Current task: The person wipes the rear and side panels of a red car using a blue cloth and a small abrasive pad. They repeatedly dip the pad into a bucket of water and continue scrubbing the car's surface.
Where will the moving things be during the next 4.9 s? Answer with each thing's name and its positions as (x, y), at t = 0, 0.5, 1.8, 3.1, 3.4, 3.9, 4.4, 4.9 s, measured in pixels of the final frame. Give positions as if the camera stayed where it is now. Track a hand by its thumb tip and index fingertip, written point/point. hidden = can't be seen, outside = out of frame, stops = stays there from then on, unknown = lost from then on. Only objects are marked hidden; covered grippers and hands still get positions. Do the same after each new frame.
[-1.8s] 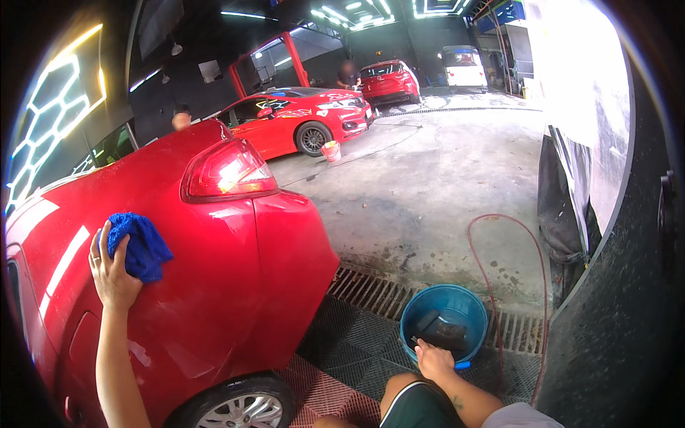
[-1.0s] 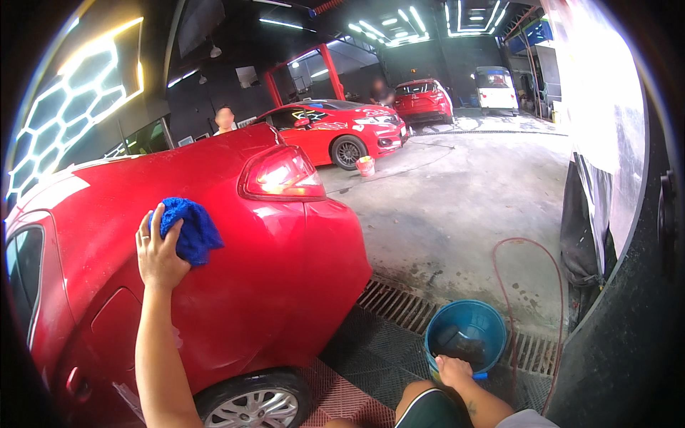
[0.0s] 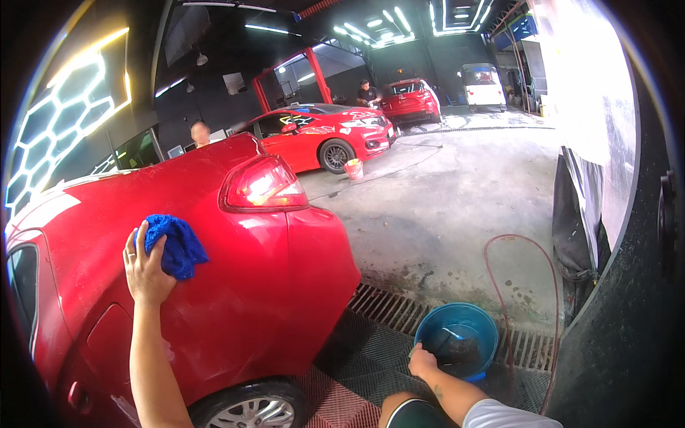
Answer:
blue microfiber cloth: (175, 245) (179, 245) (260, 249) (440, 375) (438, 344) (261, 260) (124, 234) (121, 257)
small dark abrasive pad: hidden hidden (448, 370) hidden hidden (550, 378) hidden hidden
teal plastic bucket: (456, 342) (447, 351) stops
left hand: (170, 265)/(163, 238) (174, 267)/(167, 240) (257, 271)/(265, 257) (448, 365)/(443, 359) (438, 340)/(431, 333) (263, 254)/(267, 243) (105, 246)/(120, 227) (113, 275)/(117, 243)
right hand: (415, 364)/(423, 348) (415, 392)/(419, 379) (452, 370)/(452, 370) (453, 375)/(459, 378) (458, 365)/(459, 367) (554, 392)/(563, 380) unknown

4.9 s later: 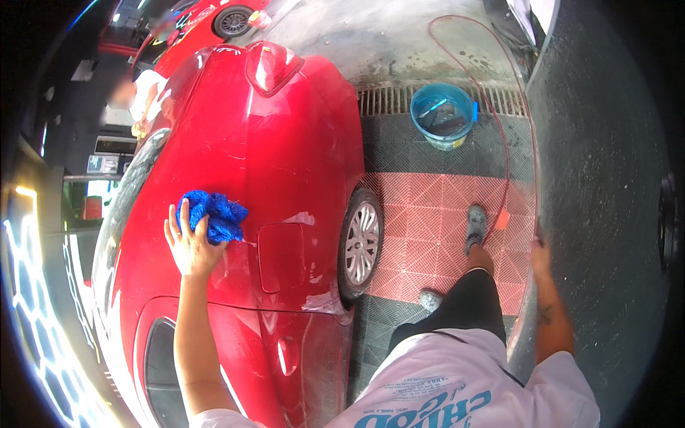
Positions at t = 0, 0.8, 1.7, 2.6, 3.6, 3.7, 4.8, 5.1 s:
blue microfiber cloth: (215, 217) (177, 187) (172, 186) (183, 199) (181, 189) (183, 185) (186, 198) (186, 191)
small dark abrasive pad: (537, 233) (327, 234) (336, 203) (334, 166) (331, 138) (331, 145) (323, 174) (328, 126)
left hand: (221, 237)/(204, 213) (171, 201)/(167, 171) (170, 203)/(164, 169) (183, 213)/(178, 178) (178, 201)/(174, 168) (179, 199)/(175, 166) (181, 213)/(179, 181) (182, 207)/(181, 174)
right hand: (532, 239)/(535, 227) (324, 247)/(333, 228) (334, 220)/(340, 202) (334, 180)/(338, 164) (331, 148)/(335, 134) (329, 152)/(333, 138) (314, 192)/(323, 172) (323, 137)/(329, 124)

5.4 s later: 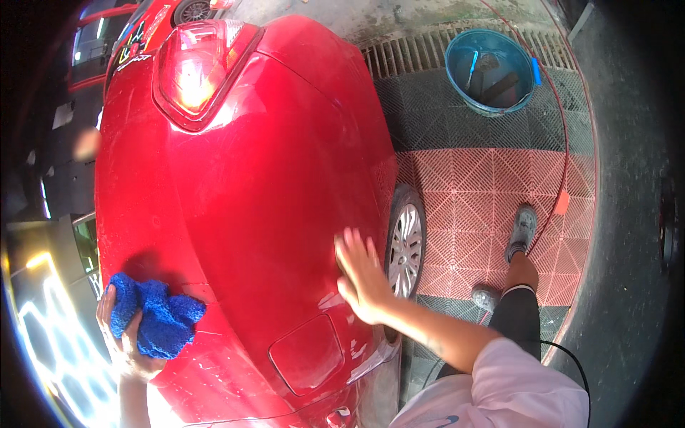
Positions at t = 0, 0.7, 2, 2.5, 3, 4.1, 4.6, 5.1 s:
blue microfiber cloth: (157, 317) (154, 304) (148, 307) (146, 291) (146, 287) (138, 277) (137, 282) (138, 287)
small dark abrasive pad: (342, 254) (326, 101) (357, 128) (358, 317) (360, 323) (375, 267) (376, 269) (382, 235)
left hand: (160, 328)/(133, 307) (160, 321)/(131, 296) (158, 326)/(128, 296) (153, 317)/(120, 278) (148, 310)/(119, 275) (142, 307)/(111, 264) (139, 306)/(111, 271) (142, 313)/(111, 276)
right hand: (337, 278)/(339, 239) (322, 119)/(331, 91) (356, 137)/(359, 116) (347, 343)/(353, 314) (347, 346)/(355, 318) (369, 293)/(383, 262) (370, 301)/(381, 266) (377, 265)/(385, 225)

